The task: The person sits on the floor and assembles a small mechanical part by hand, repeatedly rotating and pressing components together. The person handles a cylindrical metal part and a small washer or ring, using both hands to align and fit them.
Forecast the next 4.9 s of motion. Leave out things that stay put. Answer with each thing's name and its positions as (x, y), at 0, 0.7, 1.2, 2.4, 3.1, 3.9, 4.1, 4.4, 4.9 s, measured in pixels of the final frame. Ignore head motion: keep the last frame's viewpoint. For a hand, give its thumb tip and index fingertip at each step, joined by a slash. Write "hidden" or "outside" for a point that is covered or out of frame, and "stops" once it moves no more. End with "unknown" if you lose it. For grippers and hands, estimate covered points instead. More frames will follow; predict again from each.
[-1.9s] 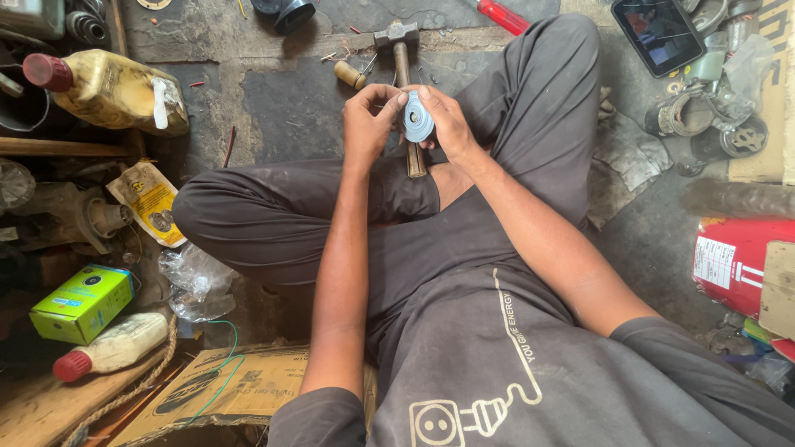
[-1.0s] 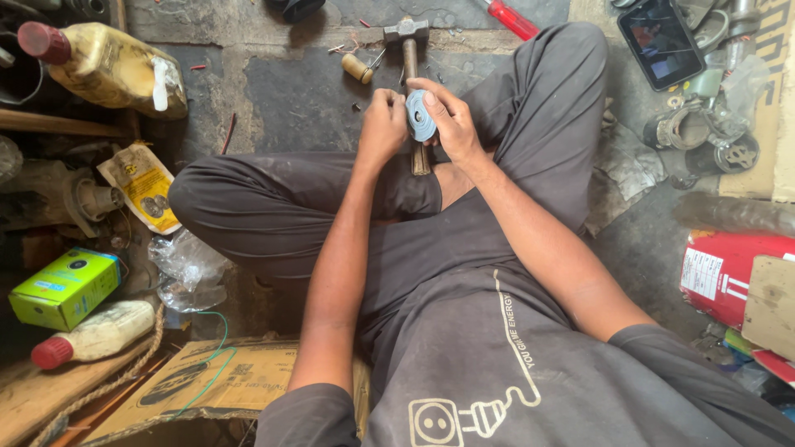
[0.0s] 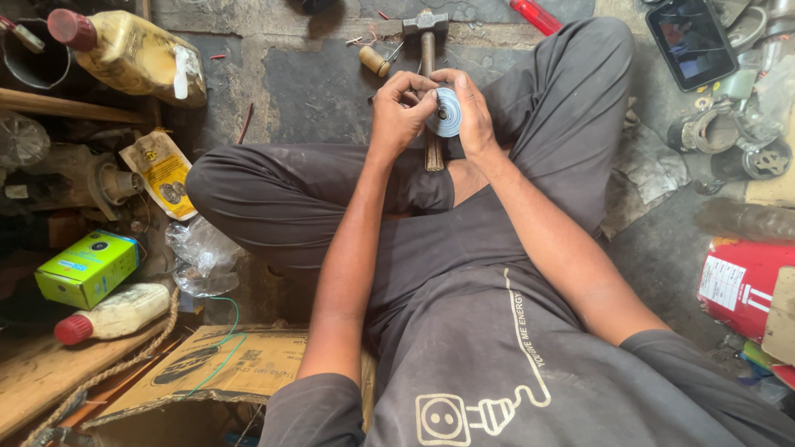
left hand: (434, 96)/(433, 90) (432, 95)/(429, 94) (436, 97)/(432, 95) (431, 103)/(426, 104) (427, 107)/(418, 104) (426, 100)/(427, 99) (423, 98)/(428, 96) (427, 105)/(422, 104) (431, 97)/(419, 97)

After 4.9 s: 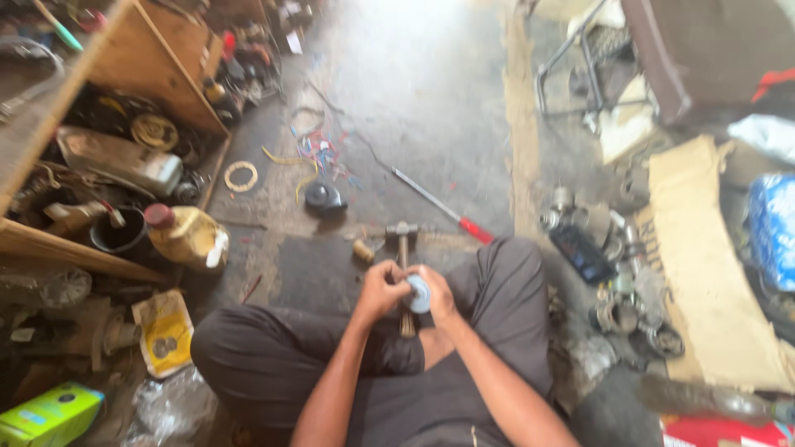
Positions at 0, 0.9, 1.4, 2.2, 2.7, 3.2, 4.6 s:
round blue-silver metal part: (417, 294) (416, 284) (416, 282) (420, 289) (425, 283) (421, 286) (419, 274)
left hand: (408, 283)/(399, 282) (405, 274)/(396, 271) (405, 269)/(401, 269) (410, 272)/(402, 271) (402, 273)/(406, 268) (412, 284)/(405, 270) (425, 292)/(411, 289)
right hand: (425, 270)/(407, 274) (423, 253)/(403, 259) (424, 254)/(405, 260) (430, 272)/(416, 271) (444, 259)/(423, 265) (434, 260)/(417, 263) (434, 264)/(421, 257)

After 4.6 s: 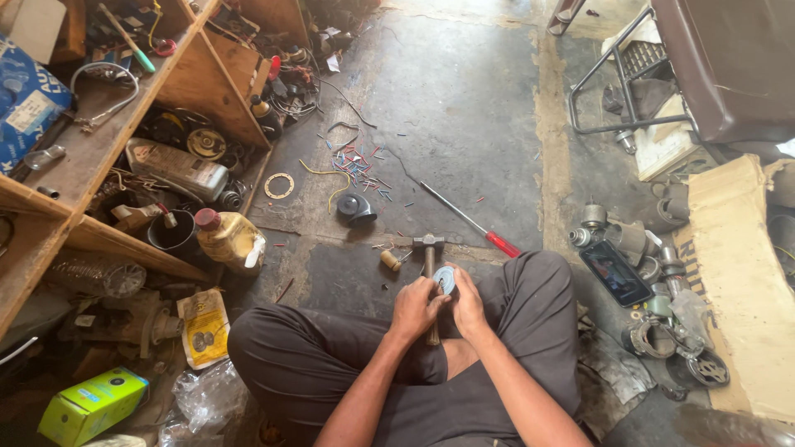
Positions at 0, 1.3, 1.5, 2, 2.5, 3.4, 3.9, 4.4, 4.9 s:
round blue-silver metal part: (445, 281) (447, 284) (446, 282) (445, 288) (449, 283) (402, 284) (374, 283) (392, 300) (429, 294)
wooden-handled hammer: (430, 266) (430, 266) (430, 266) (430, 266) (430, 266) (430, 266) (422, 271) (453, 263) (453, 263)
small tool with stubby wooden handle: (393, 261) (393, 261) (393, 261) (393, 261) (393, 261) (393, 261) (393, 261) (393, 261) (445, 292)
left hand: (449, 298)/(435, 293) (440, 302)/(439, 294) (443, 302)/(437, 294) (443, 308)/(435, 296) (434, 306)/(432, 302) (388, 275)/(403, 274) (350, 282)/(371, 273) (369, 284)/(394, 278) (436, 292)/(428, 290)
right hand: (460, 272)/(447, 265) (459, 276)/(450, 268) (459, 277)/(451, 268) (459, 279)/(448, 273) (470, 272)/(456, 266) (436, 270)/(432, 264) (436, 309)/(429, 287) (405, 275)/(404, 263) (453, 283)/(454, 272)

